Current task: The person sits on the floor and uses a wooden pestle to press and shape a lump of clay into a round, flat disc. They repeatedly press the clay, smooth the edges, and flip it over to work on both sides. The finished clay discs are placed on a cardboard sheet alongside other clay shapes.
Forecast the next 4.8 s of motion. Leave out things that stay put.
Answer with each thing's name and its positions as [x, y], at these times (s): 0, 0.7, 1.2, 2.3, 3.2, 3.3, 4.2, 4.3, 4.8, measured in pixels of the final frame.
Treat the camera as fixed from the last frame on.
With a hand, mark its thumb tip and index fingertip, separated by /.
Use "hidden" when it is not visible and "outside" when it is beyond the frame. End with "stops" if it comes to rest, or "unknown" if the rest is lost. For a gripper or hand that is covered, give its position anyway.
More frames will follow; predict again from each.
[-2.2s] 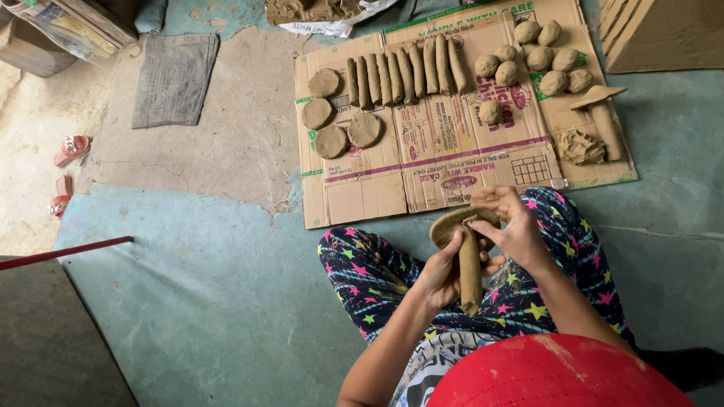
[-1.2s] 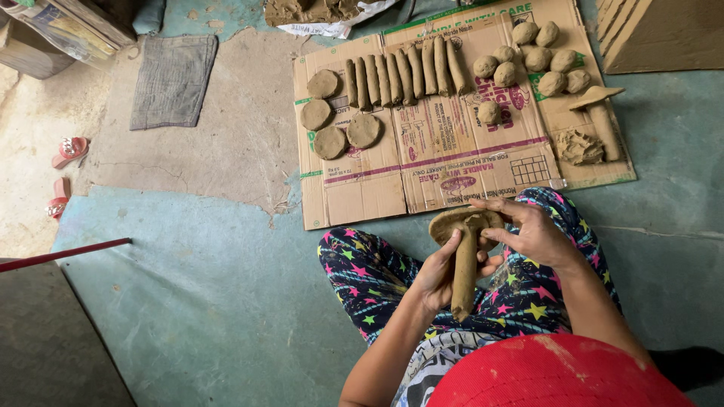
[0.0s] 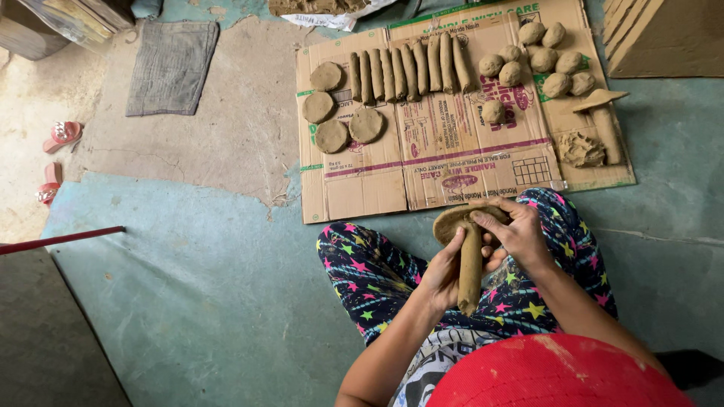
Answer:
right hand: [476, 217]/[473, 205] [486, 227]/[480, 211] [491, 211]/[482, 187] [484, 221]/[478, 208] [477, 228]/[457, 208] [474, 230]/[456, 211] [481, 215]/[478, 198] [483, 213]/[480, 196] [475, 224]/[475, 193]

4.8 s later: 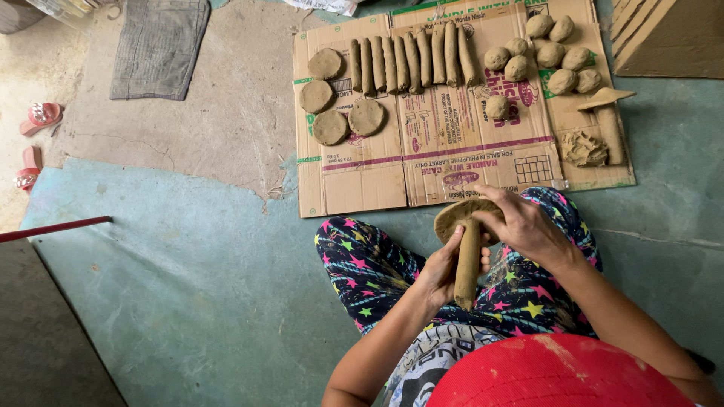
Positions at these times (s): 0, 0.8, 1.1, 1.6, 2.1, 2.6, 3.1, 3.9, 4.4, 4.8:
mushroom-shaped clay piece: [469, 236] [468, 239] [471, 238] [470, 239] [472, 235] [467, 245] [462, 242] [458, 248] stops
left hand: [457, 226]/[488, 237] [454, 225]/[482, 242] [457, 222]/[484, 238] [456, 221]/[484, 240] [455, 226]/[492, 235] [484, 261]/[481, 234] [474, 258]/[466, 234] [469, 263]/[465, 237] [468, 261]/[463, 239] [469, 256]/[464, 232]
right hand: [478, 220]/[480, 188] [485, 239]/[473, 215] [492, 245]/[475, 217] [485, 250]/[467, 224] [480, 214]/[485, 181] [494, 256]/[492, 210] [462, 268]/[466, 219] [468, 257]/[460, 230] [467, 256]/[464, 229] [473, 276]/[472, 261]

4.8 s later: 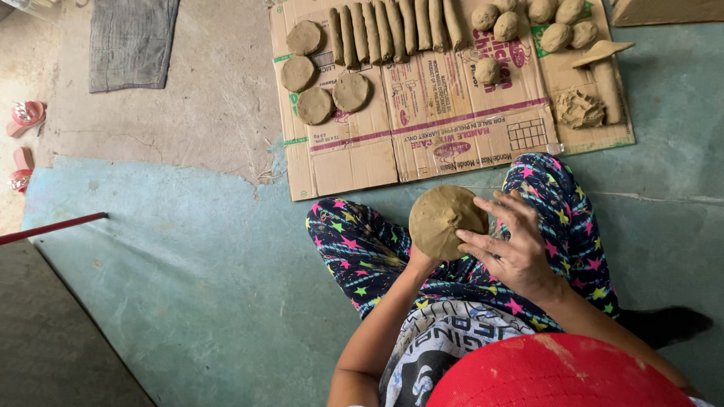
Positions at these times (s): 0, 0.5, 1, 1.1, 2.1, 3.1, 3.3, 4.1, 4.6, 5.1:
mushroom-shaped clay piece: [448, 223] [439, 207] [424, 127] [420, 116] [388, 117] [398, 107] [405, 117] [402, 109] stops
left hand: [460, 231]/[454, 207] [455, 213]/[450, 194] [442, 137]/[439, 115] [437, 128]/[429, 105] [392, 117]/[386, 104] [419, 115]/[424, 101] [432, 132]/[434, 111] [424, 119]/[427, 105] stops
right hand: [462, 252]/[460, 237] [454, 230]/[456, 216] [426, 143]/[431, 131] [421, 131]/[425, 120] [455, 100]/[465, 83] [380, 107]/[374, 81] [390, 115]/[381, 95] [391, 108]/[386, 99] [385, 116]/[382, 81] [393, 105]/[390, 89]

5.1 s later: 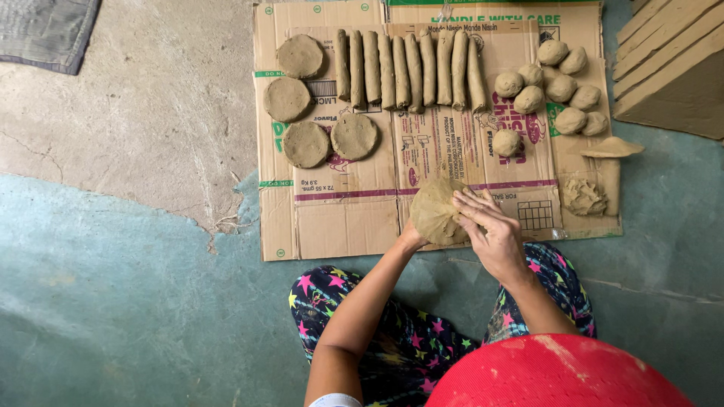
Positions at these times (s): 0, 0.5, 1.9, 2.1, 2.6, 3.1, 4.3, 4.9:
mushroom-shaped clay piece: [442, 211] [441, 211] [441, 207] [437, 204] [428, 199] [433, 204] [447, 208] [444, 212]
left hand: [450, 213]/[452, 190] [451, 215]/[451, 190] [452, 207]/[448, 188] [448, 205]/[438, 183] [424, 195]/[428, 180] [434, 200]/[434, 183] [454, 222]/[452, 193] [457, 218]/[454, 198]
right hand: [451, 219]/[453, 199] [446, 221]/[453, 198] [438, 212]/[451, 189] [472, 201]/[472, 185] [415, 231]/[469, 183] [458, 216]/[477, 185] [451, 227]/[457, 193] [445, 213]/[452, 194]

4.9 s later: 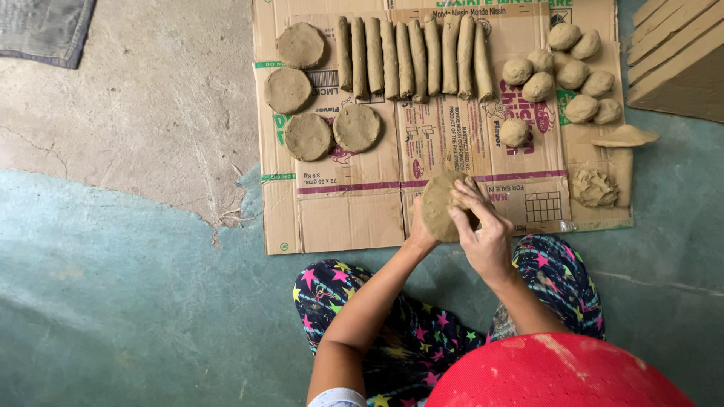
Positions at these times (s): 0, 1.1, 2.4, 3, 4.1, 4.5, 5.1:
left hand: [462, 212]/[459, 191] [471, 230]/[471, 196] [451, 220]/[449, 191] [450, 217]/[447, 190] unknown
right hand: [449, 208]/[455, 189] [455, 229]/[457, 192] [447, 225]/[455, 196] [480, 190]/[472, 179] [454, 231]/[458, 184] [451, 213]/[453, 196] [434, 221]/[455, 190]

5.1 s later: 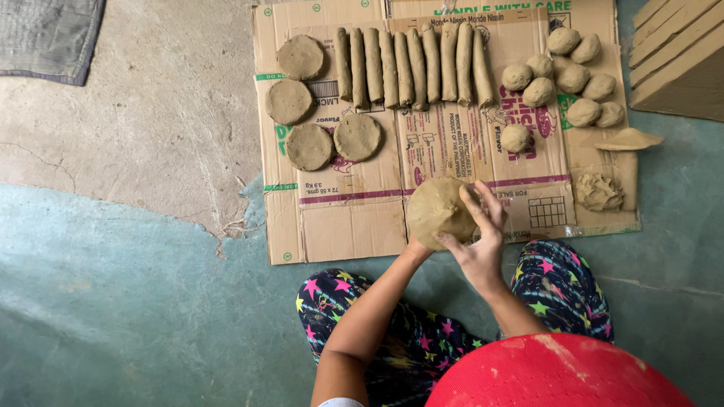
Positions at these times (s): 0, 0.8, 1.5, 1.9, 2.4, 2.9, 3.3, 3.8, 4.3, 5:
mushroom-shaped clay piece: [442, 213] [471, 272] [513, 321] [544, 358] [516, 343] [525, 354] [531, 361] [531, 364] [527, 361] [524, 360]
left hand: [457, 220]/[455, 192] [485, 284]/[494, 246] [510, 311]/[500, 276] [539, 341]/[524, 304] [517, 332]/[527, 327] [500, 333]/[521, 332] [514, 349]/[526, 345] [512, 350]/[525, 349] [506, 349]/[526, 350] [514, 356]/[533, 352]
right hand: [440, 229]/[461, 198] [486, 307]/[480, 268] [546, 376]/[567, 337] [581, 394]/[596, 384] [634, 335]/[612, 321] [562, 352]/[573, 346] [547, 345]/[567, 319] [556, 339]/[570, 321] [562, 340]/[575, 312] [539, 338]/[534, 318]

